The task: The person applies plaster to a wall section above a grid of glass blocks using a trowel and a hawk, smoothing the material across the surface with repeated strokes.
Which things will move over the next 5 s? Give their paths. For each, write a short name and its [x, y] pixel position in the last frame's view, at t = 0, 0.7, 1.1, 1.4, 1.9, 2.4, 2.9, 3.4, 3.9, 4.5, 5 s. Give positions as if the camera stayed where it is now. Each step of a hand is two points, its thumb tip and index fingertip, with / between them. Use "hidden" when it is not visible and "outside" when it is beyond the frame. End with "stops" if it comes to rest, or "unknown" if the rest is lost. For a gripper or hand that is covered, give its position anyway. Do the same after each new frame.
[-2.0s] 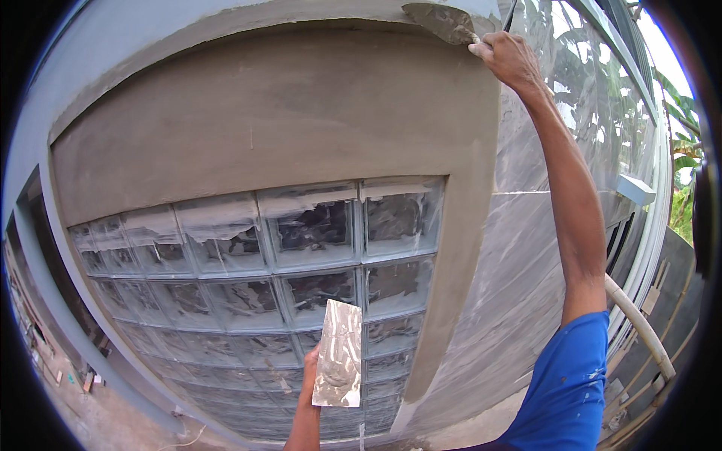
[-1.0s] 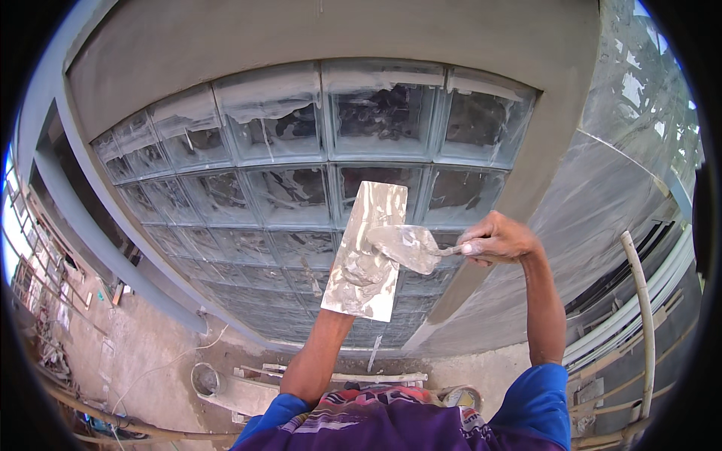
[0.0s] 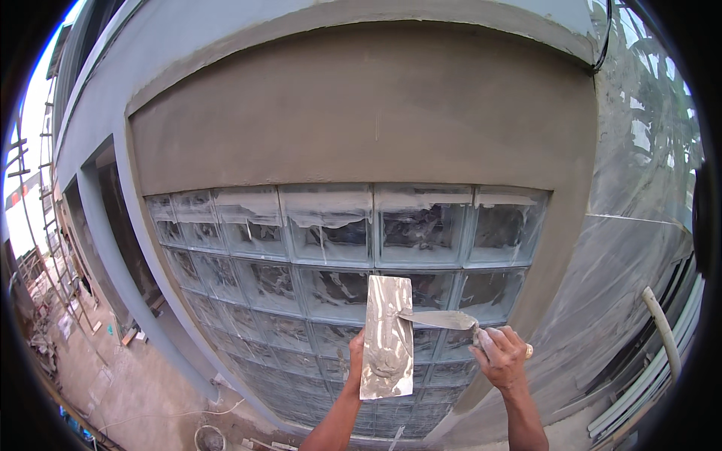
pointed trowel with wooden handle: [467, 322] [610, 209] [633, 105] [622, 74] [611, 62] [571, 267] [520, 335] [570, 290] [639, 110] [611, 60] [597, 49]
rectangular steel plastering hawk: [388, 337] [404, 352] [405, 358] [420, 359] [417, 361] [452, 326] [466, 316] [494, 333] [499, 341] [492, 346] [499, 347]
left hand: [370, 329]/[386, 325] [390, 344]/[408, 340] [395, 346]/[413, 342] [405, 350]/[423, 345] [407, 346]/[426, 341] [435, 321]/[452, 314] [452, 305]/[466, 297] [496, 331]/[500, 308] [496, 339]/[501, 322] [484, 339]/[492, 332] [489, 337]/[501, 336]
right hand: [476, 350]/[482, 334] [596, 236]/[611, 227] [640, 140]/[645, 129] [637, 101]/[638, 100] [630, 82]/[632, 86] [586, 309]/[593, 291] [540, 365]/[546, 351] [571, 323]/[579, 305] [646, 142]/[650, 133] [631, 82]/[633, 85] [615, 71]/[620, 73]

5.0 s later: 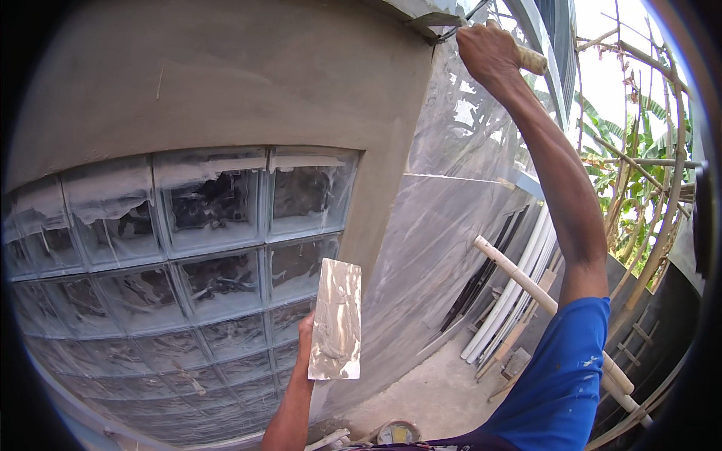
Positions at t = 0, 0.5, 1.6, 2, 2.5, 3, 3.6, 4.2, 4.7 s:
pointed trowel with wooden handle: [456, 20] [452, 11] [395, 296] [361, 332] [346, 373] [431, 49] [418, 24] [412, 13] [399, 3]
rectangular steel plastering hawk: [336, 320] [330, 314] [298, 305] [296, 309] [291, 286] [211, 366] [172, 395] [168, 403] [158, 410]
left hand: [320, 312]/[333, 308] [314, 305]/[329, 301] [278, 299]/[298, 287] [282, 298]/[288, 285] [283, 306]/[282, 281] [200, 363]/[189, 343] [164, 393]/[150, 375] [158, 398]/[145, 382] [157, 407]/[136, 391]
right hand: [470, 42]/[475, 45] [474, 39]/[475, 40] [435, 317]/[427, 302] [391, 326]/[384, 337] [377, 377]/[348, 395] [422, 65]/[415, 57] [410, 30]/[404, 25] [404, 18]/[396, 13] [390, 8]/[383, 2]

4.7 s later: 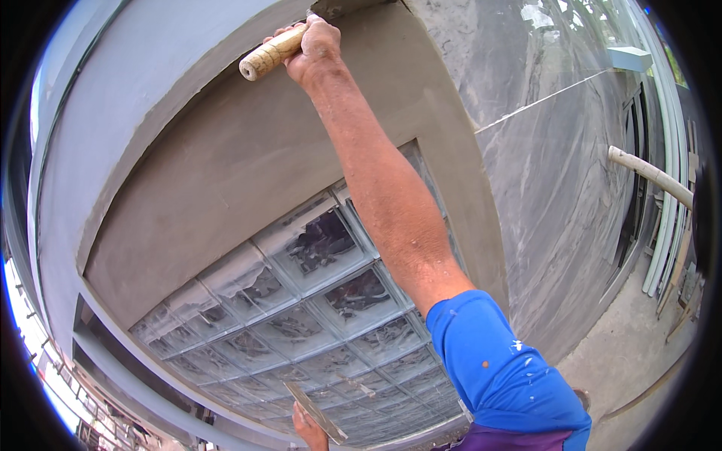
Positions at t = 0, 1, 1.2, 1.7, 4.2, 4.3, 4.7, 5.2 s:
pointed trowel with wooden handle: [314, 11] [332, 48] [370, 32] [341, 31] [372, 31] [387, 46] [400, 47] [344, 71]
rectangular steel plastering hawk: [315, 413] [319, 421] [320, 419] [330, 412] hidden [320, 430] stops
right hand: [314, 20]/[301, 24] [329, 71]/[335, 82] [376, 46]/[384, 56] [356, 49]/[360, 56] [391, 37]/[382, 49] [404, 50]/[405, 64] [410, 48]/[420, 60] [359, 69]/[372, 83]

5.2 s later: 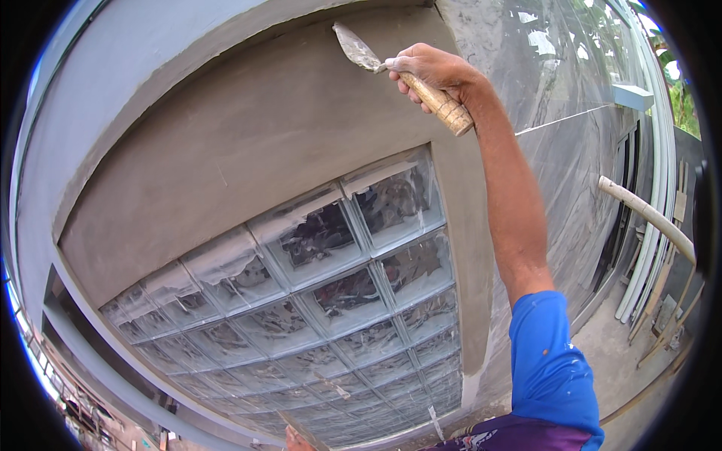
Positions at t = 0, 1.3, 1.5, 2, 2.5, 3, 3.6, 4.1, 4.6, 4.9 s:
pointed trowel with wooden handle: [375, 64] [268, 106] [298, 88] [275, 114] [356, 24] [351, 5] outside [318, 8] outside [305, 15]
rectangular steel plastering hawk: [299, 430] [312, 445] [318, 445] [321, 441] [338, 429] [357, 431] [358, 432] [362, 431] [357, 429] [358, 425]
left hand: [299, 433]/[293, 428] [302, 445]/[297, 439] [310, 444]/[304, 439] [311, 439]/[308, 433] [330, 428]/[327, 421] [348, 429]/[346, 423] [348, 432]/[348, 425] [350, 433]/[350, 426] [350, 429]/[349, 423] [350, 424]/[349, 419]
right hand: [390, 65]/[399, 81] [286, 100]/[299, 114] [308, 87]/[318, 104] [296, 113]/[306, 130] [386, 55]/[388, 38] [376, 23]/[376, 10] [430, 18]/[426, 2] [343, 23]/[346, 9] [404, 14]/outside [335, 26]/[335, 15]

